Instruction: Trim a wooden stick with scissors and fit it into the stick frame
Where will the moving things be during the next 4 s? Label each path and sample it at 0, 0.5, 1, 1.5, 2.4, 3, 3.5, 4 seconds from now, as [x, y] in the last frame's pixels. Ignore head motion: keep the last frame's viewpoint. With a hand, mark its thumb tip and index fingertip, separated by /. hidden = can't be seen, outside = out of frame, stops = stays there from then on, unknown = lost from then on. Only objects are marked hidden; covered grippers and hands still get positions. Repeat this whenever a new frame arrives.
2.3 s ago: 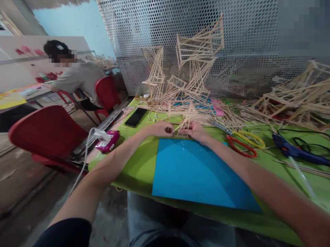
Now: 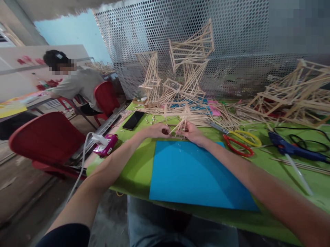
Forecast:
left hand: [170, 138]/[169, 137] [170, 137]/[169, 137] [170, 138]/[169, 137] [171, 137]/[169, 137] [170, 127]/[171, 128] [171, 130]/[172, 130] [171, 132]/[171, 132] [167, 127]/[166, 127]
right hand: [175, 134]/[178, 126] [175, 135]/[178, 126] [175, 134]/[178, 129] [175, 134]/[178, 128] [183, 124]/[182, 125] [185, 122]/[184, 128] [197, 117]/[195, 124] [200, 125]/[199, 126]

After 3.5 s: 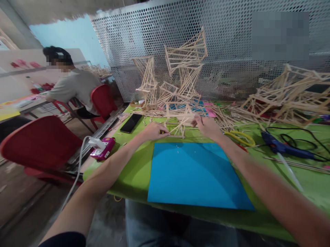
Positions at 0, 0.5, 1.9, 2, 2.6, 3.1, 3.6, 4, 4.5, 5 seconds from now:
red and yellow scissors: [236, 139] [236, 139] [227, 139] [227, 138] [232, 127] [205, 137] [197, 142] stops
small wooden stick frame: [178, 121] [173, 119] [169, 118] stops
wooden stick: hidden hidden [174, 146] [174, 146] [166, 143] [165, 145] stops
left hand: [169, 134]/[169, 134] [164, 129]/[163, 130] [177, 129]/[182, 138] [177, 129]/[182, 138] [174, 128]/[177, 137] [175, 128]/[179, 138] [177, 130]/[182, 139] [178, 131]/[181, 141] [177, 129]/[183, 138] [178, 129]/[183, 135]
right hand: [193, 119]/[192, 126] [197, 127]/[196, 128] [232, 142]/[235, 138] [232, 142]/[236, 139] [226, 129]/[235, 131] [200, 144]/[205, 142] [190, 150]/[197, 148] [195, 147]/[204, 150] [194, 147]/[203, 150] [190, 149]/[196, 151]

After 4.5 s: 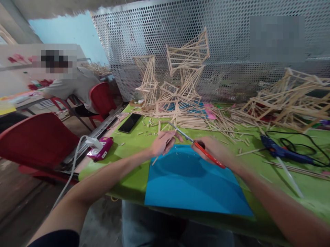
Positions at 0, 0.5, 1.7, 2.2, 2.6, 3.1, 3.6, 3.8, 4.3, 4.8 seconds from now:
wooden stick: [164, 150] [164, 148] [165, 147] [166, 148] [172, 138] [171, 139] [171, 138] [170, 139] [169, 141] [168, 142]
left hand: [177, 131]/[182, 139] [178, 131]/[183, 137] [180, 133]/[181, 142] [180, 135]/[183, 143] [181, 136]/[183, 141] [180, 135]/[182, 139] [178, 135]/[179, 134] [177, 135]/[178, 140] [177, 138]/[171, 148] [180, 139]/[179, 146]
right hand: [194, 149]/[203, 153] [189, 151]/[196, 153] [198, 148]/[202, 150] [192, 149]/[195, 151] [189, 150]/[192, 149] [191, 147]/[199, 150] [193, 144]/[199, 147] [190, 144]/[197, 145] [188, 147]/[196, 142] [195, 148]/[201, 148]

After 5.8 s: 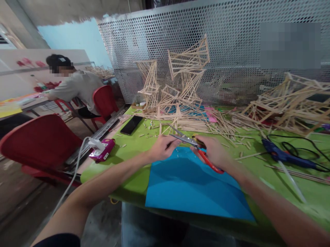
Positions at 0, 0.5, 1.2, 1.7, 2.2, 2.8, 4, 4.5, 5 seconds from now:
red and yellow scissors: [198, 146] [193, 151] [201, 145] [200, 147] [199, 147] [199, 146] [200, 144] [217, 130] [227, 138]
wooden stick: [169, 144] [182, 158] [169, 144] [170, 145] [170, 145] [170, 145] [170, 143] [170, 142] [173, 146]
left hand: [181, 142]/[177, 149] [189, 157]/[190, 160] [179, 140]/[180, 145] [180, 144]/[180, 147] [179, 145]/[181, 146] [179, 146]/[181, 147] [179, 141]/[183, 144] [178, 138]/[181, 142] [173, 127]/[176, 133]
right hand: [194, 149]/[200, 148] [191, 154]/[200, 156] [195, 149]/[200, 145] [192, 155]/[197, 149] [191, 154]/[197, 147] [194, 154]/[199, 147] [195, 147]/[205, 148] [212, 133]/[218, 130] unknown

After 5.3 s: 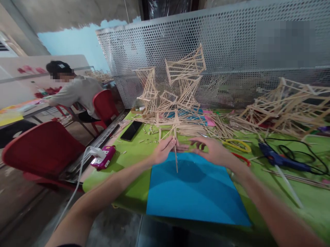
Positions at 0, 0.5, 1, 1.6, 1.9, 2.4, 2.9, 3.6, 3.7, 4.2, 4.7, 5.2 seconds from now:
small wooden stick frame: [169, 126] [169, 126] [169, 126] [169, 126] [169, 126] [169, 126] [169, 126] [169, 129] [170, 129] [173, 138] [176, 137] [180, 134]
wooden stick: [176, 154] [177, 148] [177, 147] [181, 150] [178, 148] [175, 146] [181, 150] [197, 137] [197, 136] [208, 129] stops
left hand: [176, 140]/[177, 147] [179, 134]/[180, 140] [176, 129]/[177, 134] [183, 138]/[185, 143] [180, 134]/[182, 139] [183, 138]/[186, 136] [188, 143]/[188, 140] [169, 127]/[167, 120] [168, 127]/[168, 123] [167, 126]/[171, 123] [170, 128]/[174, 116] [170, 129]/[176, 124]
right hand: [192, 150]/[189, 141] [184, 141]/[181, 140] [197, 138]/[196, 139] [185, 146]/[183, 145] [196, 135]/[194, 136] [197, 139]/[197, 141] [182, 150]/[180, 149] [195, 139]/[196, 141] [196, 139]/[196, 140] [206, 130]/[206, 131] stops

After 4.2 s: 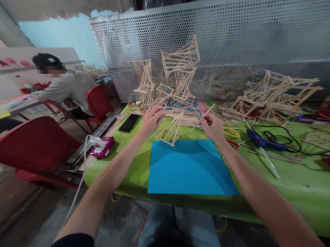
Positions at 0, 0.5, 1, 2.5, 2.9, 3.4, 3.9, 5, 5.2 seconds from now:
small wooden stick frame: [171, 127] [173, 125] [177, 123] [181, 126] stops
wooden stick: [203, 117] [204, 117] [205, 116] [183, 129] stops
left hand: [164, 116]/[168, 113] [167, 116]/[171, 105] [167, 118]/[173, 113] [170, 135]/[171, 135] [174, 139]/[173, 138] stops
right hand: [201, 119]/[200, 120] [202, 118]/[202, 120] [201, 118]/[201, 121] [186, 129]/[183, 129] [182, 129]/[181, 132] [187, 125]/[186, 127] [186, 126]/[186, 128] [188, 122]/[188, 126] [190, 121]/[189, 128]

